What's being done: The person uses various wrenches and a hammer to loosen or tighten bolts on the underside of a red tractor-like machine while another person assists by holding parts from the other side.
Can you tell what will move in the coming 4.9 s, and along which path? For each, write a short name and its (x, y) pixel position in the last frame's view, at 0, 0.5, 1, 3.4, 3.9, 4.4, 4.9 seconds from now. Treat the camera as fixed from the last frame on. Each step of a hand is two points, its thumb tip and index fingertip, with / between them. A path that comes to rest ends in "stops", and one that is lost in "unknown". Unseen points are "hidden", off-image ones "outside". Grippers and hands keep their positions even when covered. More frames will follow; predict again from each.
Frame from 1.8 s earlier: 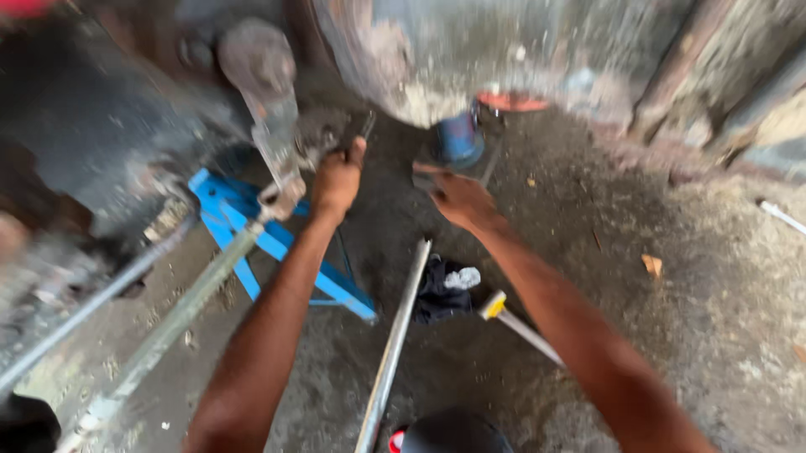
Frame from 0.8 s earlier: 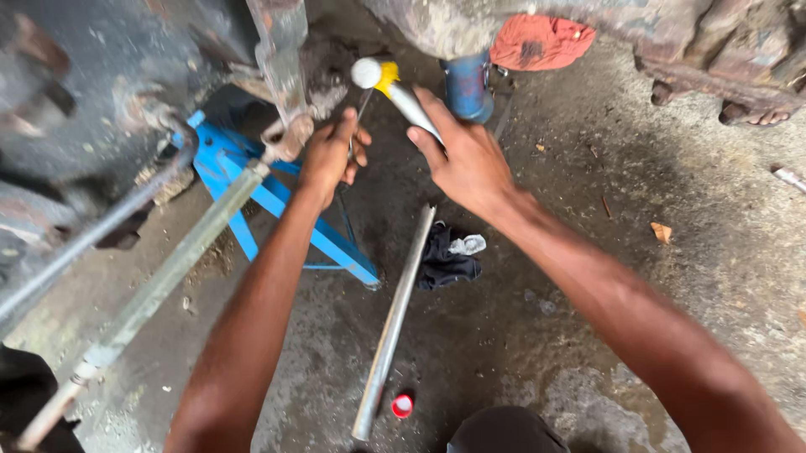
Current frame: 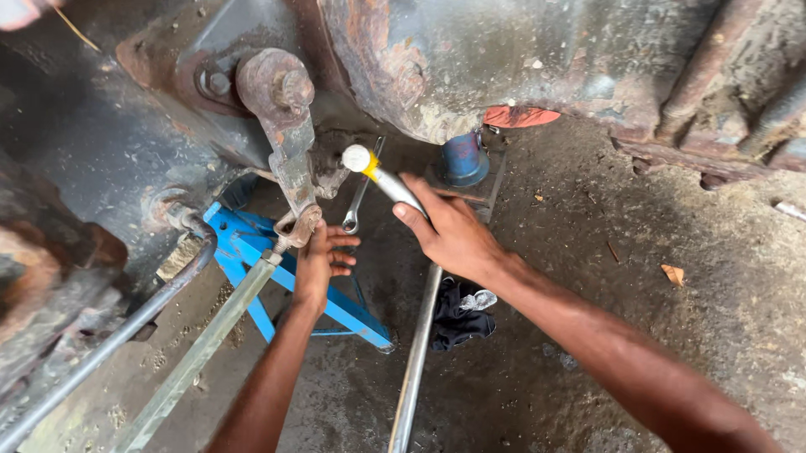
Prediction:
hammer with yellow collar and steel handle: (393, 187) (481, 268) (506, 334) (460, 198) (442, 194) (436, 195) (432, 196)
left hand: (321, 223)/(349, 233) (403, 335)/(401, 326) (398, 289)/(399, 275) unknown
right hand: (400, 207)/(403, 180) (486, 290)/(490, 276) (507, 357)/(505, 332) (447, 198)/(456, 184) (448, 205)/(446, 177) (438, 225)/(450, 187) (438, 232)/(453, 225)

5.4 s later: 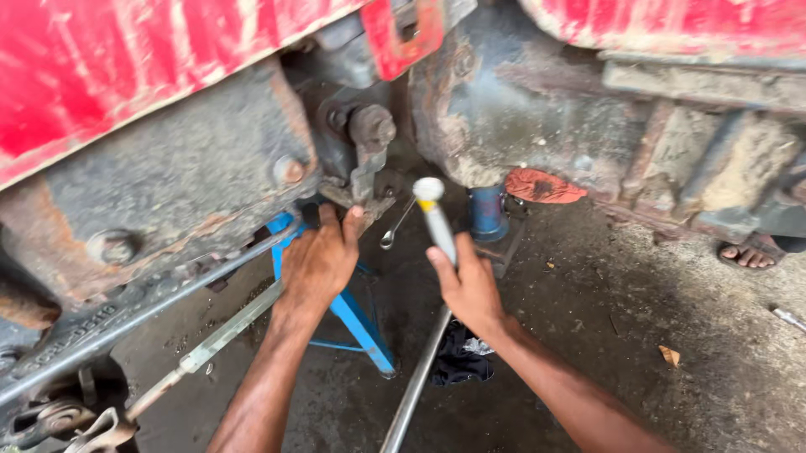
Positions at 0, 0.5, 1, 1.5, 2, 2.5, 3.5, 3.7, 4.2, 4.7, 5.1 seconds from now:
hammer with yellow collar and steel handle: (438, 226) (446, 225) (437, 226) (442, 226) (469, 223) (445, 217) (466, 329) (489, 373) (505, 402) stops
long steel ring wrench: (402, 218) (402, 218) (402, 218) (402, 218) (402, 218) (402, 218) (402, 218) (402, 218) (400, 209) (397, 209) (423, 284)
left hand: (355, 214)/(327, 213) (353, 213)/(321, 213) (349, 205)/(314, 204) (343, 203)/(321, 214) (345, 202)/(331, 210) (343, 201)/(334, 218) (381, 242)/(364, 232) (414, 243)/(392, 235) (394, 218)/(389, 238) (388, 218)/(386, 238) (406, 284)/(407, 293)
right hand: (435, 255)/(453, 259) (437, 254)/(448, 252) (432, 257)/(447, 257) (427, 255)/(441, 244) (440, 247)/(451, 250) (429, 245)/(446, 239) (471, 350)/(485, 349) (501, 391)/(513, 383) (456, 306)/(457, 312) (432, 266)/(425, 270) (439, 275)/(440, 270)

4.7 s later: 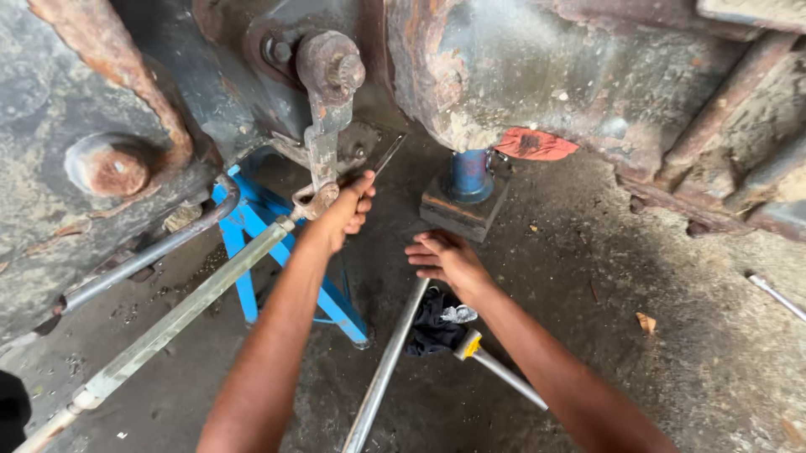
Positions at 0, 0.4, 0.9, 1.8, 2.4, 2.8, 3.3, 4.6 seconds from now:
long steel ring wrench: (382, 165) (413, 250) (468, 163) hidden hidden hidden hidden hidden
left hand: (371, 176)/(370, 200) (393, 249)/(394, 258) (434, 191)/(444, 190) (405, 124)/(405, 123) (399, 117)/(417, 101) (411, 101)/(437, 80) (453, 73)/(481, 53) (417, 104)/(438, 87)
right hand: (425, 234)/(417, 237) (433, 243)/(433, 236) (469, 180)/(471, 171) (500, 147)/(504, 151) (515, 111)/(509, 115) (544, 112)/(531, 114) (563, 120)/(548, 121) (549, 127)/(531, 128)

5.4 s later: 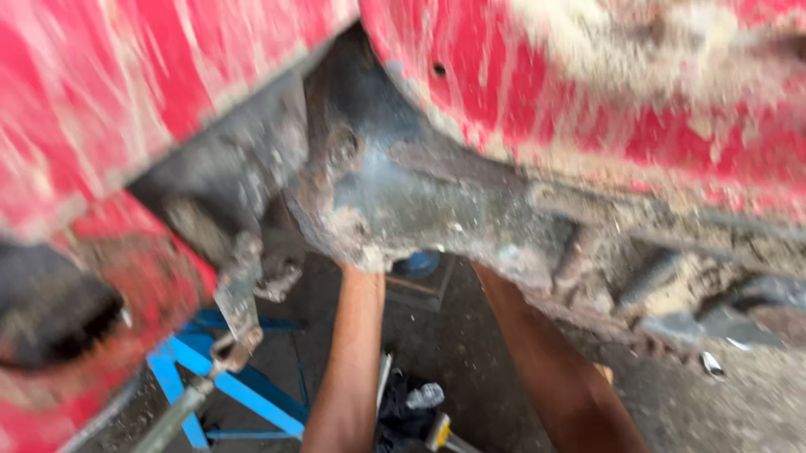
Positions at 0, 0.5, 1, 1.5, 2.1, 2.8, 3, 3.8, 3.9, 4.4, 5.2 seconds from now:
hammer with yellow collar and steel handle: (453, 443) (453, 443) (453, 443) (458, 444) hidden hidden hidden hidden hidden hidden (454, 365)
left hand: (340, 197)/(357, 178) (339, 195)/(354, 177) (337, 211)/(351, 194) (353, 224)/(364, 208) (366, 224)/(373, 214) (381, 228)/(385, 223) (385, 229)/(389, 224) (392, 242)/(399, 234) (392, 242)/(399, 235) (390, 243)/(399, 236) (341, 221)/(360, 203)
right hand: (468, 202)/(452, 202) (473, 228)/(456, 230) (466, 249)/(458, 255) outside/(478, 443) (356, 285)/(356, 275) (339, 272)/(340, 266) (343, 279)/(344, 271) (359, 285)/(360, 278) (360, 279)/(361, 280) (362, 276)/(364, 284) (458, 384)/(461, 376)

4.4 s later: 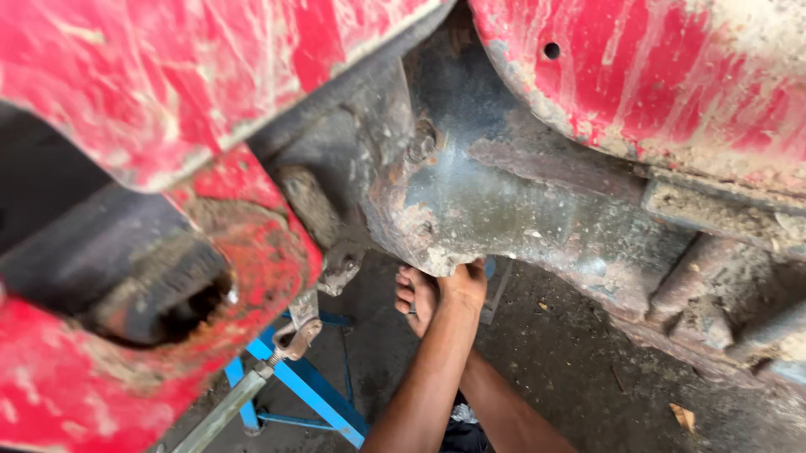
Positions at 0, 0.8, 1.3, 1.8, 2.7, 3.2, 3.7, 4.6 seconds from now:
hammer with yellow collar and steel handle: hidden (502, 371) (554, 422) stops
long steel ring wrench: hidden hidden hidden hidden (494, 281) (417, 302) (380, 284) (374, 287)
left hand: (444, 240)/(453, 234) (398, 215)/(418, 198) (393, 221)/(412, 197) (384, 247)/(407, 219) (323, 310)/(287, 324) (324, 326)/(314, 343) (318, 341)/(294, 345) (321, 335)/(288, 322)
right hand: (414, 271)/(416, 280) (503, 392)/(507, 384) (495, 258)/(490, 252) (489, 264)/(497, 254) (468, 275)/(486, 286) (413, 292)/(412, 302) (369, 289)/(355, 301) (394, 267)/(390, 269)

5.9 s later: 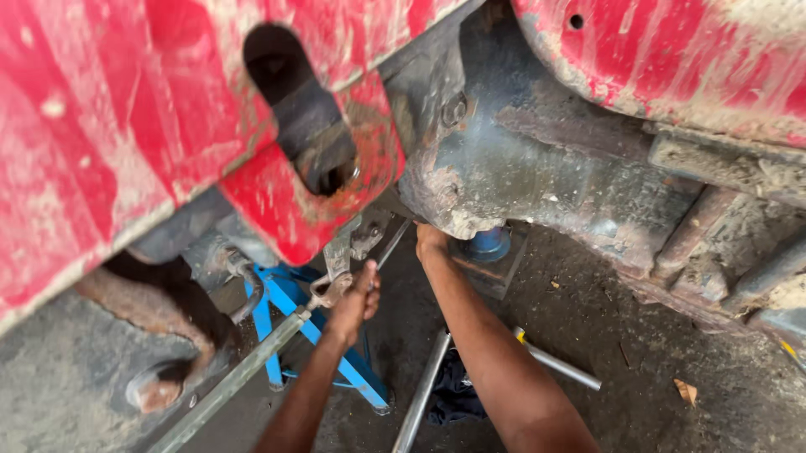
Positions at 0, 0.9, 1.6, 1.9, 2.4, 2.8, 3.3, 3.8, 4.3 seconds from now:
right hand: (428, 208)/(434, 199) (424, 205)/(429, 197) (430, 205)/(434, 198) (423, 207)/(432, 199) (417, 213)/(431, 196) (420, 220)/(432, 198) (439, 190)/(439, 185) (441, 193)/(440, 187) (418, 205)/(417, 199)

